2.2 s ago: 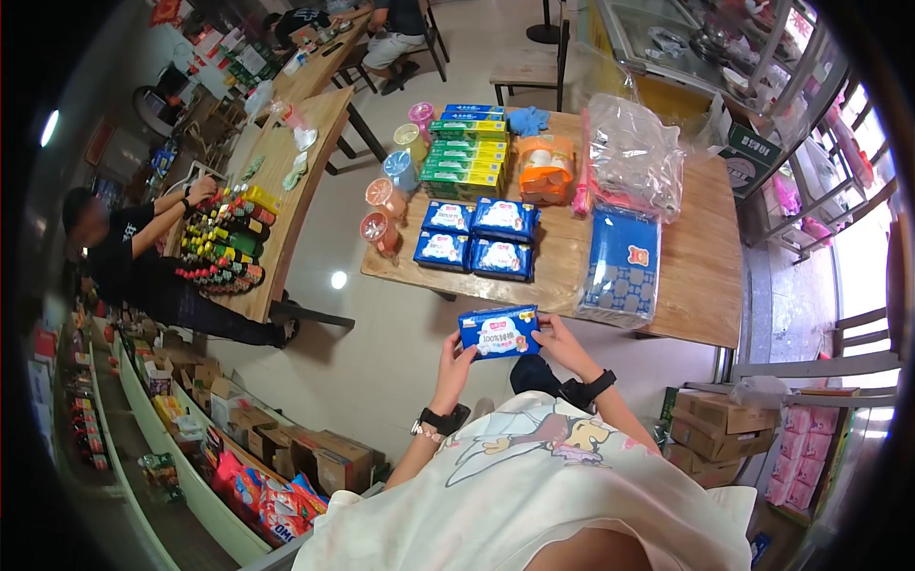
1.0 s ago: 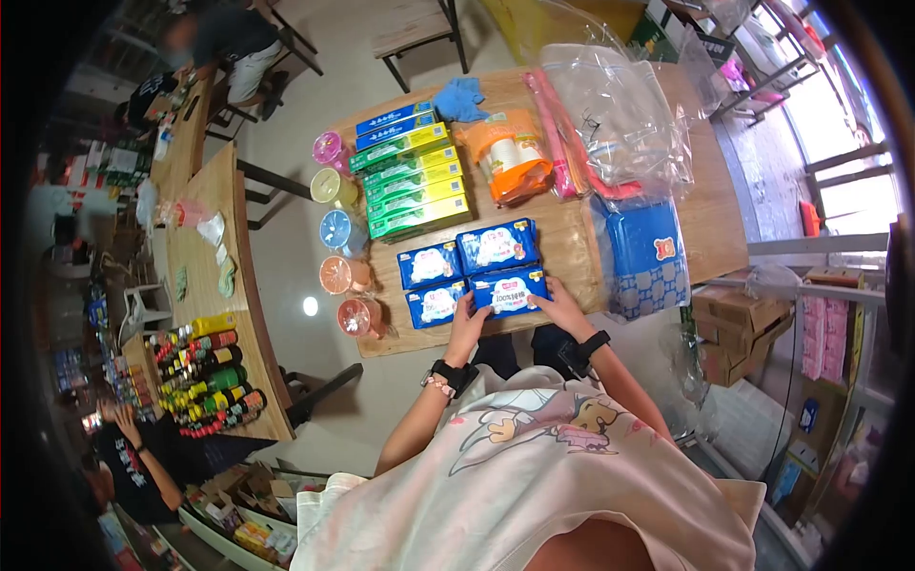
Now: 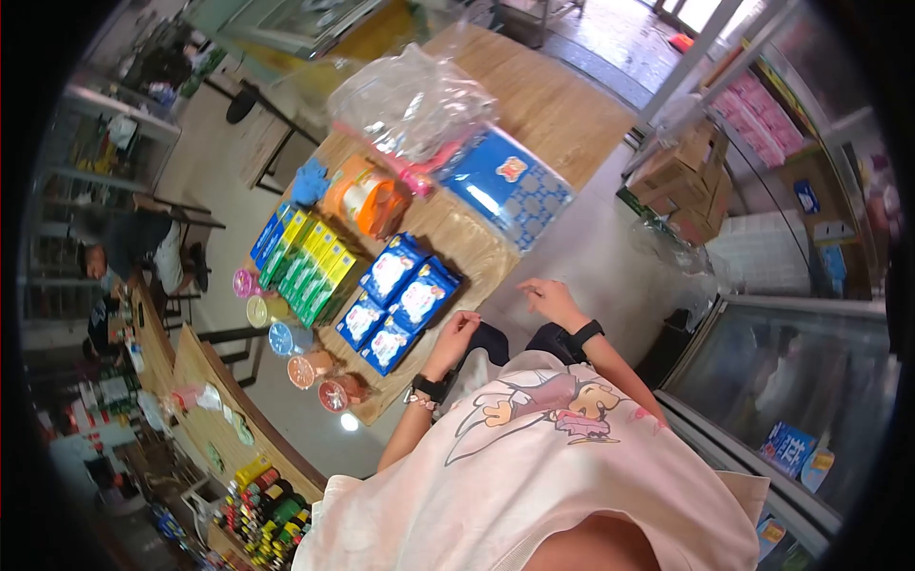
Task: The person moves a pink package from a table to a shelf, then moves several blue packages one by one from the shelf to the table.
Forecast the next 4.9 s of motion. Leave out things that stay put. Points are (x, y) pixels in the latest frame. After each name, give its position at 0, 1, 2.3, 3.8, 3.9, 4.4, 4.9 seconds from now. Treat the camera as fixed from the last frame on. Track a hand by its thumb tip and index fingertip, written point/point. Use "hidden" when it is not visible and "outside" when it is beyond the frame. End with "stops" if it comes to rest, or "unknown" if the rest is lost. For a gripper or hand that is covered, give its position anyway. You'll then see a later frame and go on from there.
blue wipes package: (805, 197) (805, 197) (805, 197) (812, 201) (807, 203) (775, 193) (723, 216)
left hand: (476, 320)/(478, 319) (699, 316)/(698, 308) (754, 280)/(755, 279) (806, 194)/(812, 183) (803, 196)/(809, 185) (776, 192)/(770, 172) (723, 242)/(705, 221)
right hand: (533, 294)/(522, 288) (715, 346)/(715, 338) (813, 225)/(806, 218) (810, 213)/(816, 213) (808, 217)/(812, 218) (792, 205)/(785, 202) (753, 202)/(742, 195)

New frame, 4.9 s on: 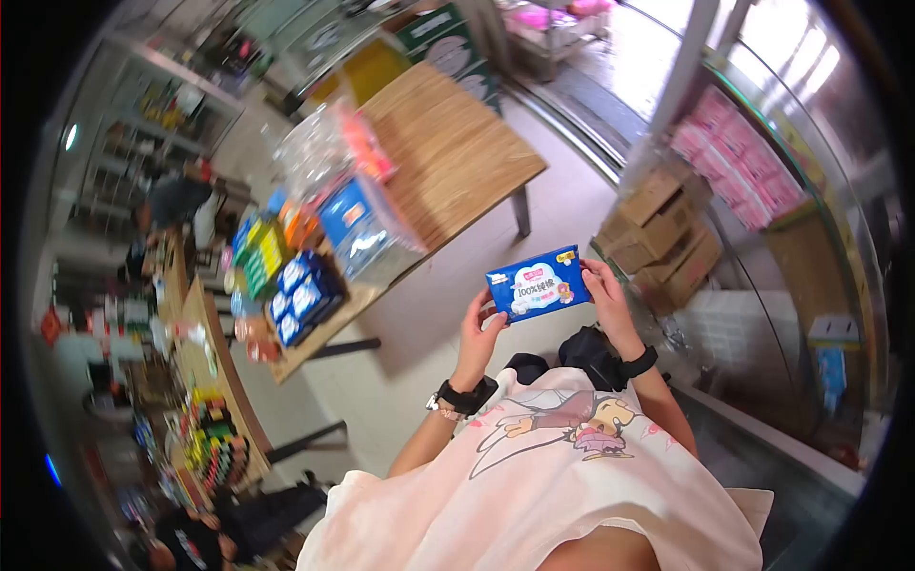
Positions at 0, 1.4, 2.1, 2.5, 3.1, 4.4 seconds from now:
blue wipes package: (538, 285) (281, 375) (261, 330) (264, 309) stops
left hand: (505, 316)/(494, 288) (283, 398)/(279, 393) (258, 347)/(254, 340) (255, 327)/(257, 317) (260, 322)/(258, 314) (361, 229)/(356, 208)
right hand: (587, 274)/(582, 262) (279, 357)/(283, 349) (254, 324)/(268, 311) (260, 308)/(276, 295) (263, 315)/(267, 308) (457, 467)/(461, 466)

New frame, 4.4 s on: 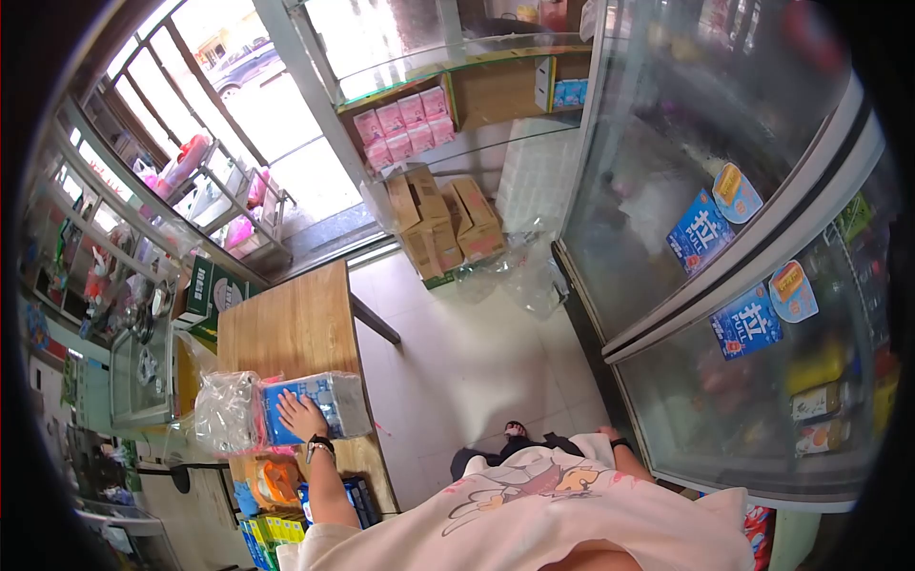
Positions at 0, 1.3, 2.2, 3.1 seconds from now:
left hand: (303, 398)/(285, 391) (302, 400)/(286, 392) (361, 251)/(378, 236) (404, 485)/(381, 495)
right hand: (591, 437)/(593, 435) (540, 324)/(544, 326) (387, 235)/(370, 237) (365, 486)/(358, 494)

